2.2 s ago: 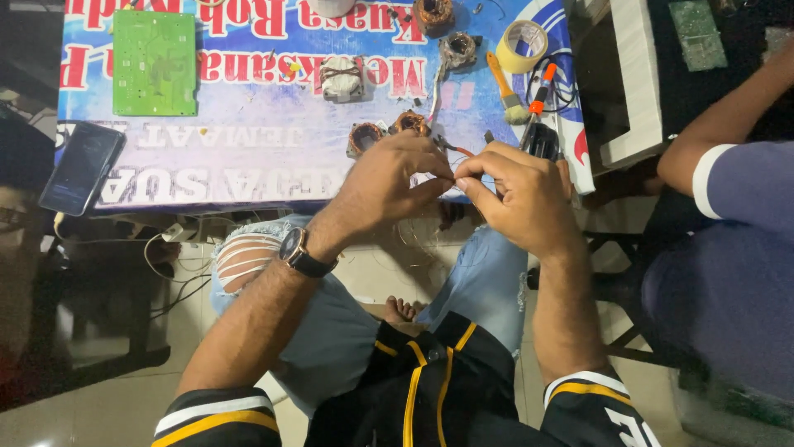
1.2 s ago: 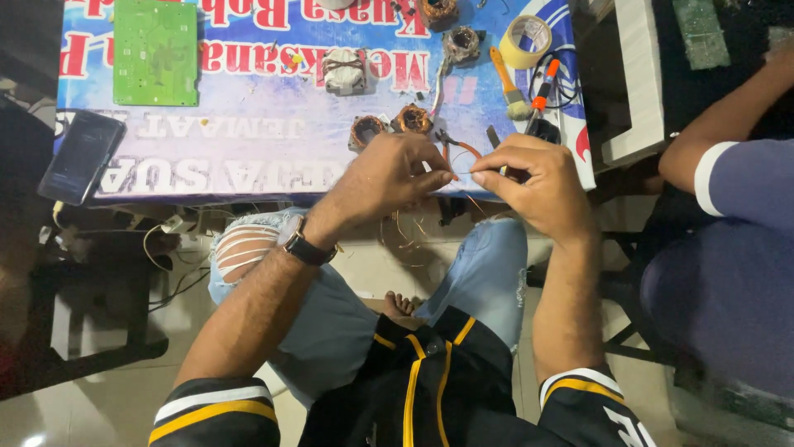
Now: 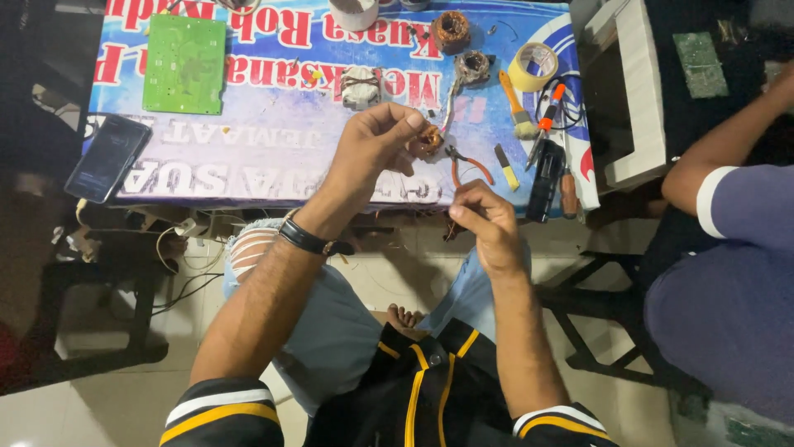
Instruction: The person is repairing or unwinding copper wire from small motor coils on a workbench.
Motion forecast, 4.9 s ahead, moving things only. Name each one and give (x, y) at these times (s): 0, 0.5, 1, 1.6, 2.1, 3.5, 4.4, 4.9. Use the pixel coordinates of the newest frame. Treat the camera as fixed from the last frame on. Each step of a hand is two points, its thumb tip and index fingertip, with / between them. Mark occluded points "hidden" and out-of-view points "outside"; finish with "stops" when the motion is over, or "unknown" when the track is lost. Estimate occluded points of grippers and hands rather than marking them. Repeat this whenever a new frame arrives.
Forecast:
thin copper wire: (434, 186) (450, 187) (440, 176) (390, 206) (421, 218) (536, 256) (432, 224) (423, 222)
left hand: (419, 116)/(421, 125) (386, 93)/(387, 105) (355, 80)/(356, 88) (385, 91)/(391, 98) (297, 65)/(302, 77) (477, 268)/(471, 270) (436, 141)/(448, 175) (427, 145)/(449, 176)
right hand: (450, 206)/(454, 211) (529, 214)/(530, 217) (529, 235)/(532, 235) (403, 163)/(402, 155) (587, 246)/(581, 246) (782, 238)/(779, 231) (715, 309)/(712, 310) (626, 269)/(667, 252)

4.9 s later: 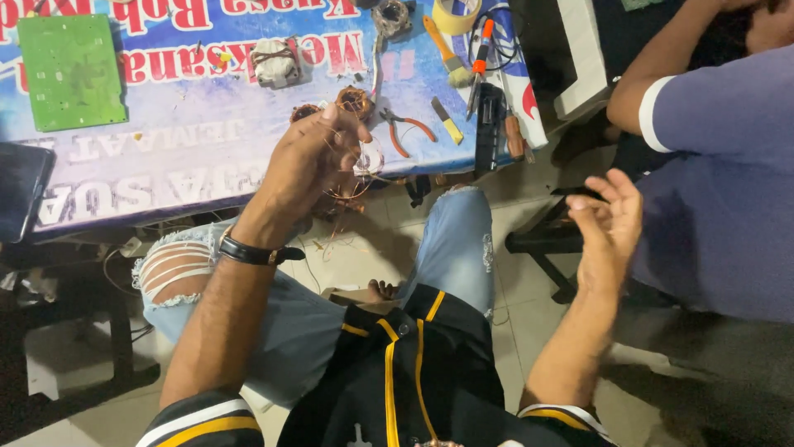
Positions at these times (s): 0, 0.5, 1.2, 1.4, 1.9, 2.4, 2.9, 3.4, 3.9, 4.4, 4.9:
thin copper wire: (347, 192) (352, 195) (390, 194) (401, 186) (393, 202) (422, 194) (411, 200) (386, 218) (392, 212) (379, 216) (392, 219)
left hand: (330, 108)/(366, 138) (332, 111)/(376, 140) (386, 163)/(386, 178) (391, 168)/(386, 181) (372, 154)/(374, 169) (425, 177)/(431, 140) (421, 176)/(420, 181) (417, 173)/(417, 179) (408, 159)/(406, 166) (389, 143)/(391, 148) (420, 185)/(414, 168)
right hand: (573, 201)/(611, 175) (474, 182)/(473, 153) (432, 170)/(429, 162) (445, 161)/(442, 157) (489, 147)/(474, 145) (457, 160)/(452, 159) (439, 162)/(438, 164) (419, 168)/(421, 170) (414, 178)/(419, 164) (400, 181)/(405, 184) (412, 183)/(417, 185)

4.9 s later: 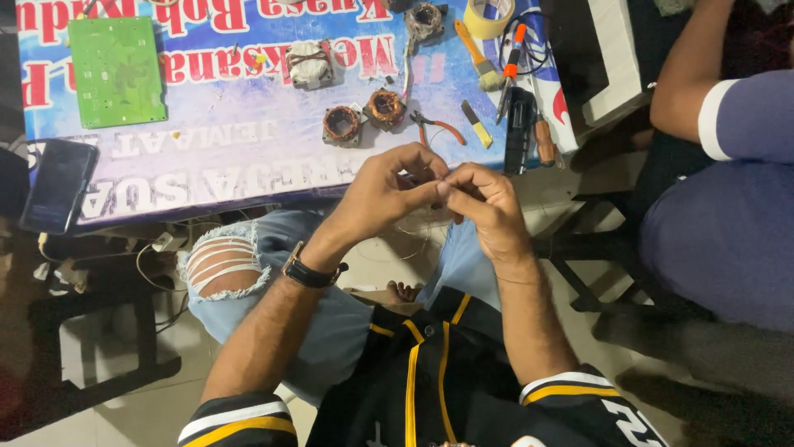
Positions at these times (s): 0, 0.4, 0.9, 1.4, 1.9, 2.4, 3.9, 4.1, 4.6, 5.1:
thin copper wire: (422, 223) (423, 227) (434, 232) (425, 234) (424, 238) (426, 204) (403, 211) (383, 211) (431, 203) (510, 202)
left hand: (453, 190)/(446, 174) (450, 180)/(442, 180) (434, 158)/(430, 162) (447, 188)/(444, 182) (440, 174)/(445, 173) (395, 155)/(404, 154) (40, 137)/(56, 117) (15, 202)/(22, 185) (208, 194)/(191, 175) (454, 225)/(459, 222)
right hand: (442, 189)/(446, 190) (439, 197)/(442, 199) (434, 198)/(438, 199) (435, 201)/(440, 200) (439, 196)/(436, 196) (487, 177)/(485, 180) (587, 208)/(583, 217) (596, 206)/(589, 215) (617, 143)/(604, 181) outside/(755, 144)

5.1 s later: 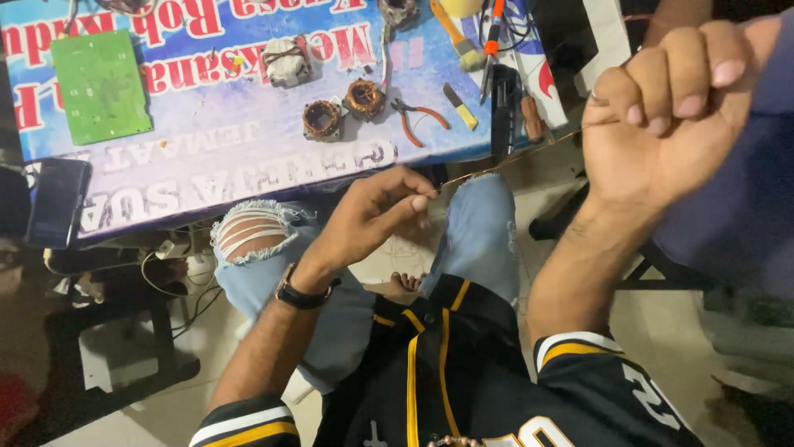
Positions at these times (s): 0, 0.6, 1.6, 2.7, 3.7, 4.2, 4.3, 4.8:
thin copper wire: (478, 174) (408, 177) (395, 188) (434, 180) (294, 273) (403, 292) (381, 286) (452, 244)
left hand: (426, 202)/(434, 200) (394, 177)/(406, 171) (392, 178)/(400, 183) (387, 212)/(376, 219) unknown
right hand: (769, 36)/(721, 86) (556, 207)/(507, 269) (400, 179)/(397, 180) (574, 135)/(584, 137) (759, 152)/(754, 162) (693, 114)/(695, 126) (691, 111)/(694, 125) (707, 137)/(711, 144)

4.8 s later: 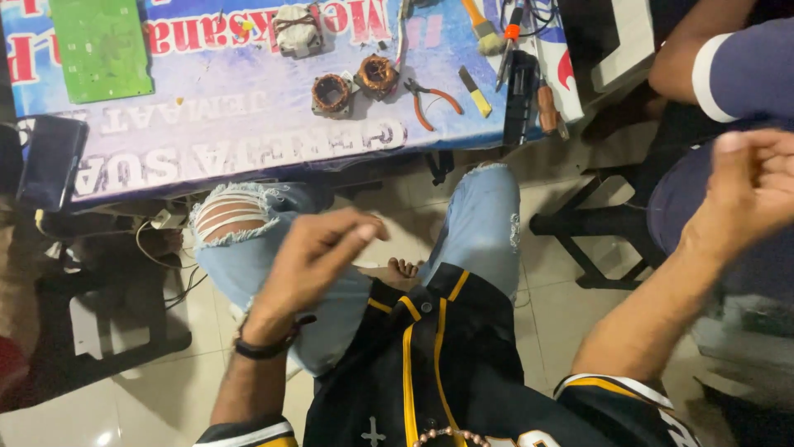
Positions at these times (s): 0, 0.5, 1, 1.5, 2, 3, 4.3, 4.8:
thin copper wire: (459, 230) (404, 200) (441, 252) (411, 222) (266, 280) (322, 240) (210, 307) (420, 306)
left hand: (371, 232)/(384, 237) (208, 166)/(215, 171) (311, 239)/(309, 235) (378, 248)/(362, 231) (97, 328)/(144, 295) (313, 229)/(310, 231) unknown
right hand: (730, 136)/(733, 144) (645, 228)/(664, 256) (635, 259)/(645, 271) (502, 192)/(486, 201) (527, 146)/(517, 161) (328, 226)/(305, 194) (551, 64)/(533, 69) (746, 85)/(741, 82)

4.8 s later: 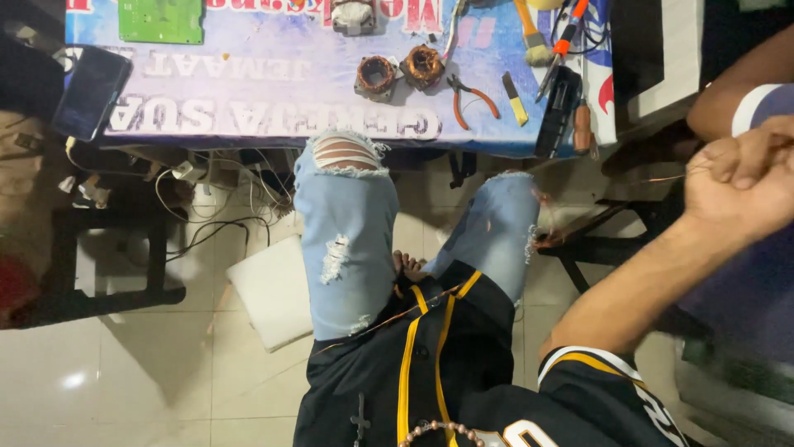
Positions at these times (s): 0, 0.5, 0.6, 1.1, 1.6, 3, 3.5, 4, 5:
thin copper wire: (428, 302) (516, 187) (504, 191) (567, 174) (478, 142) (381, 112) (393, 106) (430, 117) (425, 114)
right hand: outside outside/(782, 117) outside/(783, 115) outside/(774, 138) (702, 143)/(696, 147) (410, 159)/(404, 123) (424, 132)/(416, 129) (450, 116)/(442, 118) (447, 124)/(443, 105)

